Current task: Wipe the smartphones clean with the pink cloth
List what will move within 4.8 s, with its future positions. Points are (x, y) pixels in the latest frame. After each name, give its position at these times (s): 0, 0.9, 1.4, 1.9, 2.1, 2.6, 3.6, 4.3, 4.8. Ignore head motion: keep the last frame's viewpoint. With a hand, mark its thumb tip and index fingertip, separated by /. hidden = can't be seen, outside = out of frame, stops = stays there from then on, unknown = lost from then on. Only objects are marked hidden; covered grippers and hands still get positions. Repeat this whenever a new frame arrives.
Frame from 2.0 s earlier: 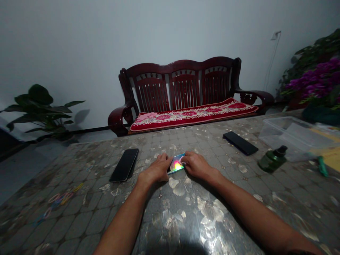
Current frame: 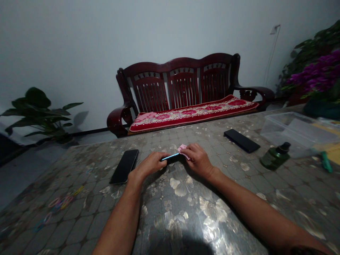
smartphone with iridescent blue back: (175, 157) (174, 152) (175, 152) (178, 156) (179, 159) (184, 162) (186, 164) (188, 171) (188, 170)
small pink cloth: (183, 149) (189, 144) (190, 146) (194, 150) (194, 156) (196, 153) (188, 174) (189, 154) (186, 153)
left hand: (165, 163)/(173, 161) (165, 159)/(170, 158) (165, 156)/(168, 154) (169, 148)/(169, 144) (173, 146)/(171, 142) (182, 148)/(180, 146) (187, 151)/(187, 148) (181, 154)/(183, 150) (184, 182)/(185, 173)
right hand: (184, 154)/(179, 151) (191, 147)/(186, 146) (190, 147)/(187, 147) (193, 153)/(193, 153) (196, 160)/(195, 161) (197, 159)/(194, 157) (190, 179)/(188, 176) (190, 158)/(187, 158) (189, 155)/(185, 155)

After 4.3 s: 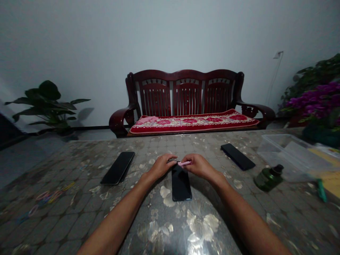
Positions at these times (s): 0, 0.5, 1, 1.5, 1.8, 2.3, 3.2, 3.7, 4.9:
small pink cloth: (184, 164) (180, 162) (178, 161) (175, 163) (176, 162) (177, 162) (175, 163) (178, 161) (184, 160)
left hand: (176, 163)/(178, 159) (175, 192)/(177, 183) (175, 196)/(177, 182) (176, 201)/(178, 183) (177, 200)/(178, 184) (177, 200)/(178, 186) (179, 206)/(179, 190) (179, 206)/(179, 190) (172, 175)/(178, 163)
right hand: (184, 168)/(181, 167) (184, 165)/(179, 164) (182, 163)/(177, 163) (179, 167)/(173, 166) (179, 164)/(175, 164) (180, 165)/(175, 164) (179, 166)/(173, 166) (182, 165)/(176, 166) (188, 162)/(181, 160)

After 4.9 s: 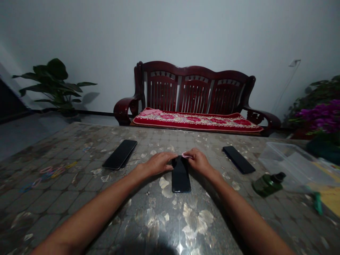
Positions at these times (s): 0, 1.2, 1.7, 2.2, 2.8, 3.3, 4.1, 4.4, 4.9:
smartphone with iridescent blue back: (181, 174) (180, 174) (179, 175) (179, 174) (178, 171) (175, 169) (170, 165) stops
small pink cloth: (185, 156) (181, 167) (175, 171) (178, 174) (186, 166) (186, 162) (183, 168) (184, 165) (183, 163)
left hand: (172, 168)/(179, 158) (170, 165)/(179, 162) (167, 161)/(179, 161) (174, 160)/(183, 161) (165, 166)/(178, 158) unknown
right hand: (189, 158)/(183, 156) (187, 171)/(180, 172) (181, 174)/(173, 175) (184, 177)/(176, 178) (190, 170)/(182, 169) (190, 165)/(183, 164) (189, 173)/(180, 171) (189, 168)/(182, 167) (185, 168)/(181, 168)

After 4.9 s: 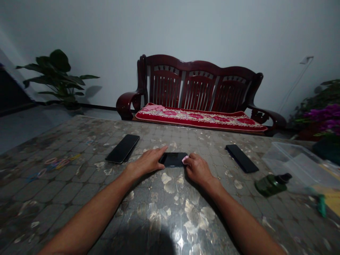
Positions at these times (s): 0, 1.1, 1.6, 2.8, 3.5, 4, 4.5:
left hand: (162, 167)/(167, 147) (163, 168)/(169, 149) (169, 171)/(174, 154) (166, 171)/(169, 168) stops
right hand: (187, 165)/(183, 164) (192, 159)/(188, 158) (193, 159)/(188, 158) (184, 161)/(180, 160) (188, 160)/(188, 159) (188, 162)/(186, 160) (193, 162)/(185, 160)

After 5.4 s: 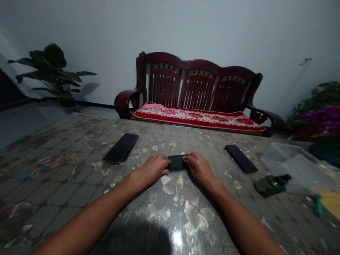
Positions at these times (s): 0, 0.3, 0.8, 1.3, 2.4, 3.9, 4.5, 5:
left hand: (167, 172)/(169, 167) (167, 172)/(169, 167) (167, 171)/(169, 167) (167, 172)/(170, 167) (166, 171)/(170, 164) (168, 171)/(168, 162) (172, 173)/(168, 164) (176, 182)/(175, 177)

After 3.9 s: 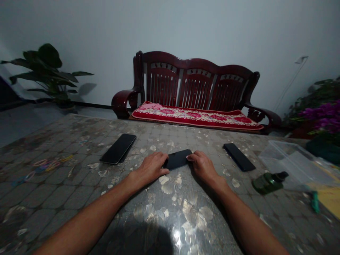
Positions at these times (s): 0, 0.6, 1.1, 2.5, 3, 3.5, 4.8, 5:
smartphone with iridescent blue back: (177, 160) (177, 158) (179, 163) (182, 167) (176, 163) (175, 159) (172, 159) (171, 162)
small pink cloth: (189, 158) (180, 160) (180, 157) (180, 161) (182, 159) (185, 157) (185, 155) (181, 156)
left hand: (167, 171)/(167, 162) (170, 173)/(166, 164) (174, 182)/(173, 177) (167, 162)/(185, 155) (163, 167)/(169, 156) (166, 169)/(163, 159) (162, 171)/(164, 159) (162, 172)/(166, 161)
right hand: (192, 161)/(187, 161) (186, 161)/(180, 161) (185, 159)/(179, 160) (188, 164)/(181, 164) (188, 162)/(182, 162) (191, 160)/(185, 160) (188, 159)/(183, 158) (185, 159)/(181, 159)

